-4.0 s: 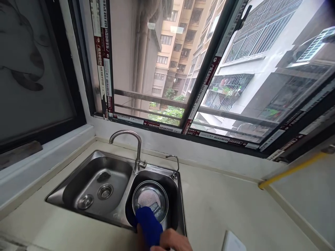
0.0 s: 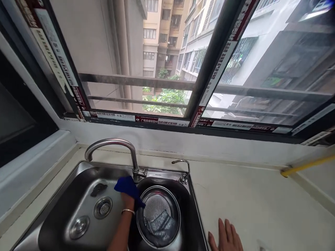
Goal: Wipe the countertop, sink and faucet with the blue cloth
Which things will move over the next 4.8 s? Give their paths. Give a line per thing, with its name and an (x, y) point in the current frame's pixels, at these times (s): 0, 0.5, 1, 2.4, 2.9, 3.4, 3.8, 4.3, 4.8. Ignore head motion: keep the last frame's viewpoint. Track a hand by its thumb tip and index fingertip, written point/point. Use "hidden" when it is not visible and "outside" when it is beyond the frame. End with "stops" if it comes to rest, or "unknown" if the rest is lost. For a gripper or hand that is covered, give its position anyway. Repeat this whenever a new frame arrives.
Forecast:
blue cloth: hidden (130, 175) hidden hidden hidden (136, 182) (137, 182) (135, 187) (137, 197)

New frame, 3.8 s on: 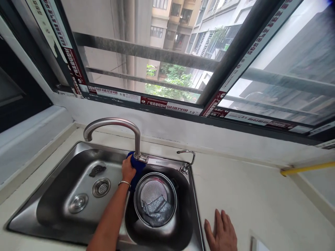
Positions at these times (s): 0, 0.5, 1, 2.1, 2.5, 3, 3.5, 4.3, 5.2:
blue cloth: (137, 167) (134, 172) (136, 181) (137, 172) (138, 175) stops
left hand: (132, 166)/(133, 155) (131, 171)/(131, 160) (132, 185)/(140, 173) (137, 173)/(133, 161) (137, 172)/(133, 160) (134, 180)/(135, 166) (135, 179)/(134, 165) (137, 174)/(133, 162) (135, 178)/(132, 164)

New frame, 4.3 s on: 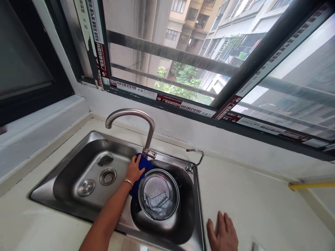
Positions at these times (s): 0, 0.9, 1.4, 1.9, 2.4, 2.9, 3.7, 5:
blue cloth: (143, 169) (142, 168) (142, 168) (143, 167) (142, 170) (142, 171) (143, 168) (136, 170)
left hand: (143, 167)/(140, 155) (141, 170)/(140, 157) (141, 170)/(140, 157) (141, 171)/(143, 159) (142, 171)/(142, 159) (142, 171)/(144, 159) (142, 171)/(144, 159) (148, 164)/(149, 157)

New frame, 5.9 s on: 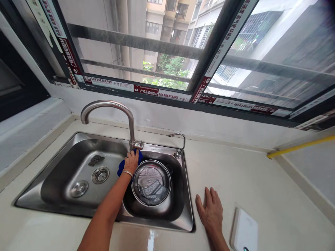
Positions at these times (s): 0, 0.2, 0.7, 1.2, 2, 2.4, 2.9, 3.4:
blue cloth: (127, 163) (127, 163) (129, 163) (129, 164) (128, 164) (132, 161) (133, 161) (128, 176)
left hand: (135, 157)/(137, 150) (134, 159)/(137, 151) (131, 161)/(134, 152) (133, 164)/(131, 153) (134, 163)/(130, 152) (133, 161)/(129, 150) (133, 161)/(129, 150) (139, 173)/(144, 165)

